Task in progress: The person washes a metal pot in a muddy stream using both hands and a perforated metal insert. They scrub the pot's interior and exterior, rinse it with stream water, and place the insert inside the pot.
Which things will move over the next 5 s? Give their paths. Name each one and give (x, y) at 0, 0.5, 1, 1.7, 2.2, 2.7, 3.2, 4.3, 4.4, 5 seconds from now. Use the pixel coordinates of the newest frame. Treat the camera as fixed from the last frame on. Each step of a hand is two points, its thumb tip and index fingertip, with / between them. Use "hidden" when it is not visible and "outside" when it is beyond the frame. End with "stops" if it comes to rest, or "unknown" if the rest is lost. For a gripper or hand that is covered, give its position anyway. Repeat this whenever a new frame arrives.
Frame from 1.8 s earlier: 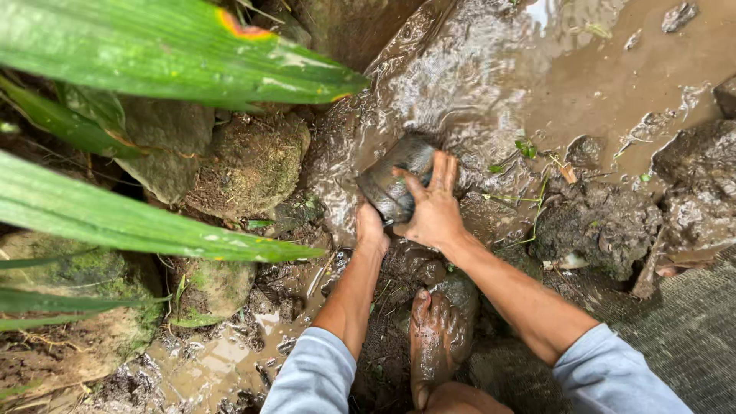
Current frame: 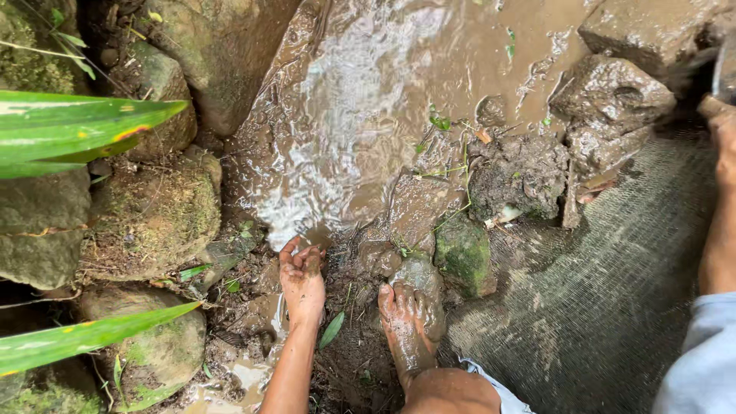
dark cylindrical pot with perforated bottom: (725, 69) hidden hidden outside outside outside (432, 50) (329, 192) (324, 207) (445, 147)
left hand: (315, 252)/(300, 238) (313, 258)/(297, 242) (283, 277)/(267, 260) (297, 238)/(279, 218) (306, 256)/(288, 242) (307, 235)/(286, 212) (310, 204)/(279, 179) (308, 219)/(293, 218) (323, 218)/(300, 212) (272, 249)/(255, 228)

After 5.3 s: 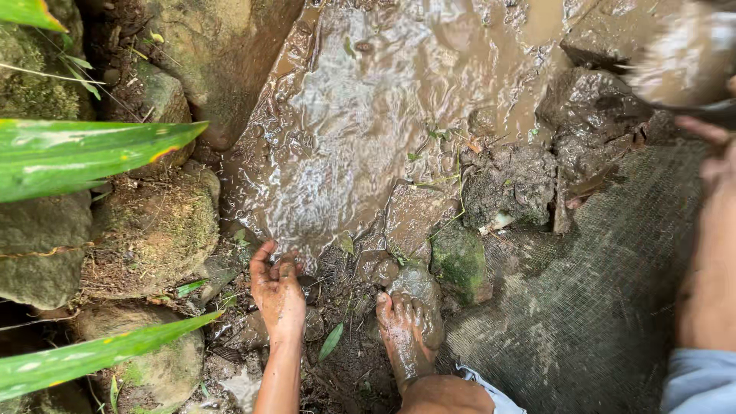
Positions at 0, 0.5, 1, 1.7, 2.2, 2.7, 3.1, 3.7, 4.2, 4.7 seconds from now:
dark cylindrical pot with perforated bottom: (688, 60) (686, 86) (582, 22) outside (393, 49) outside (374, 52) outside outside (353, 73)
left hand: (288, 262)/(274, 245) (295, 267)/(280, 249) (298, 274)/(281, 256) (298, 282)/(282, 268) (304, 271)/(286, 258) (297, 275)/(281, 263) (298, 273)/(281, 260) (303, 273)/(286, 262) (297, 276)/(281, 261) (297, 275)/(281, 262)
right hand: (678, 112)/(704, 85) (635, 86)/(690, 50) (523, 46)/outside (414, 33)/outside (404, 105)/(369, 57) (377, 21)/outside (391, 106)/(356, 69) (387, 53)/outside (404, 80)/(403, 12) (366, 119)/(331, 95)

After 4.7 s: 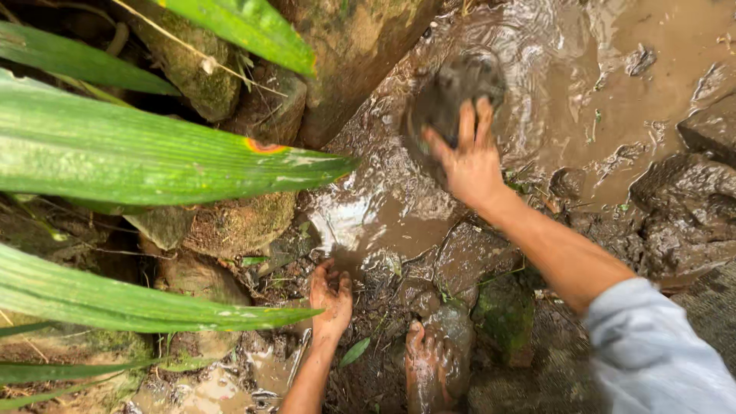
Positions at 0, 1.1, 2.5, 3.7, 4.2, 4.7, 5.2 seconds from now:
dark cylindrical pot with perforated bottom: (453, 110) (491, 156) (407, 201) (566, 187) outside outside (634, 30)
left hand: (342, 280)/(331, 263) (362, 183)/(340, 148) (374, 218)/(367, 198) (372, 268)/(350, 233) (360, 265)/(340, 236) (343, 268)/(338, 243) (340, 277)/(327, 246)
right hand: (451, 155)/(426, 126) (446, 197)/(497, 150) (386, 250)/(414, 190) (609, 229)/(615, 183) outside outside (589, 78)/(683, 0)

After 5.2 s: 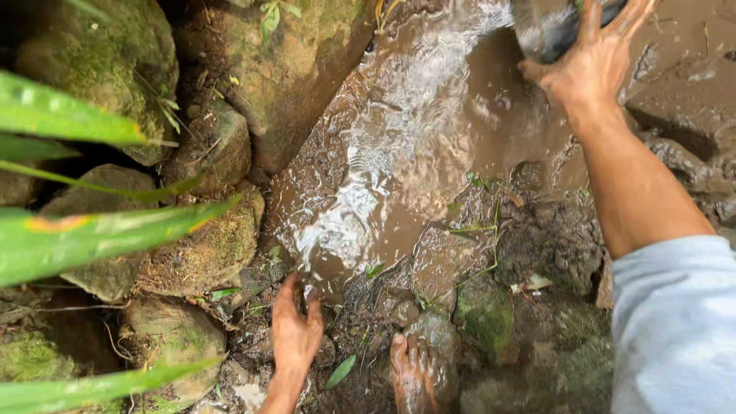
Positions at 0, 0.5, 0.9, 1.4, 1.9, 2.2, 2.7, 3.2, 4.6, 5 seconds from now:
dark cylindrical pot with perforated bottom: (558, 23) outside outside outside (497, 12) outside outside (519, 5) (507, 20) (470, 72)
left hand: (314, 297)/(296, 269) (239, 269)/(201, 232) (235, 269)/(202, 239) (235, 267)/(201, 236) (239, 270)/(207, 240) (237, 264)/(205, 235) (237, 265)/(203, 234) (239, 267)/(204, 235) (238, 266)/(205, 233) (244, 272)/(211, 234)
right hand: (526, 73)/outside outside outside (504, 8)/outside (501, 64)/(468, 13) (514, 33)/outside (524, 26)/outside (483, 77)/outside (484, 55)/outside (449, 131)/(469, 65)

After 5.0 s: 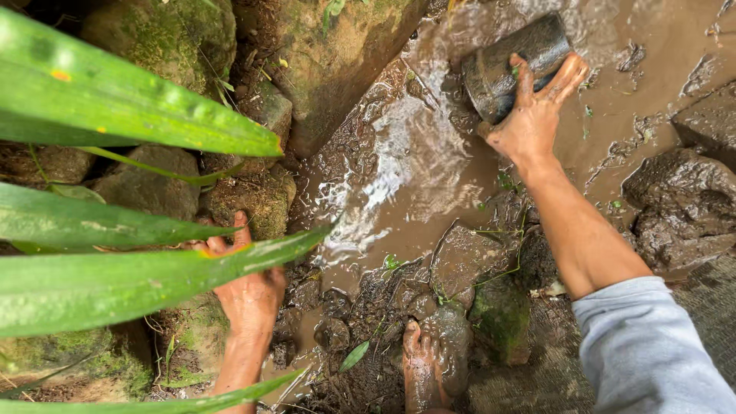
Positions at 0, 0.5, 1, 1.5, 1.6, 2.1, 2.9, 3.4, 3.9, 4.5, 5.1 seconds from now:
dark cylindrical pot with perforated bottom: (516, 67) (515, 96) (512, 124) (495, 59) (503, 70) (508, 122) (483, 135) (470, 168) (440, 183) (387, 209) (385, 232)
left hand: (270, 253)/(242, 214) (370, 205)/(333, 173) (363, 203)/(330, 171) (356, 206)/(323, 172) (356, 207)/(325, 175) (358, 205)/(328, 179) (346, 209)/(328, 183) (358, 203)/(335, 181) (368, 198)/(352, 190) (325, 201)/(335, 203) (395, 248)/(390, 229)
right hand: (485, 126)/(517, 59) (482, 151)/(519, 87) (475, 175)/(525, 115) (482, 124)/(497, 57) (479, 139)/(500, 73) (470, 173)/(508, 121) (478, 160)/(511, 105) (445, 201)/(495, 149) (400, 228)/(442, 169) (370, 259)/(394, 196) (416, 254)/(419, 209)

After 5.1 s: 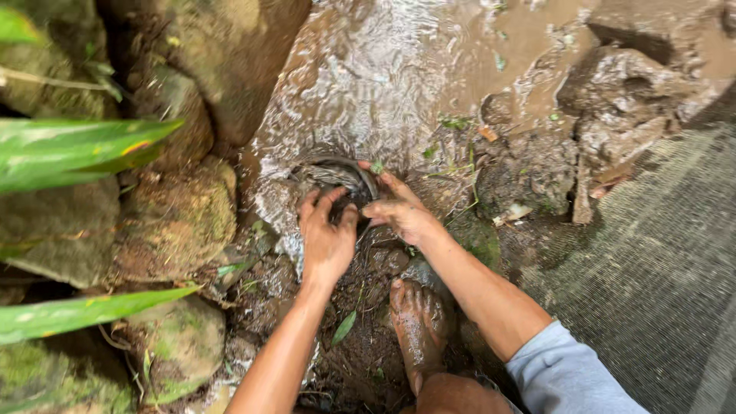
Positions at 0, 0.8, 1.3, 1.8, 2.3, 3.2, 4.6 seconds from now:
dark cylindrical pot with perforated bottom: (337, 195) outside outside outside outside outside outside
left hand: (350, 209)/(341, 192) (322, 198)/(311, 175) (259, 126)/(272, 79) (243, 110)/(230, 54) (359, 89)/(349, 53) outside outside
right hand: (372, 209)/(367, 167) outside outside outside outside outside outside

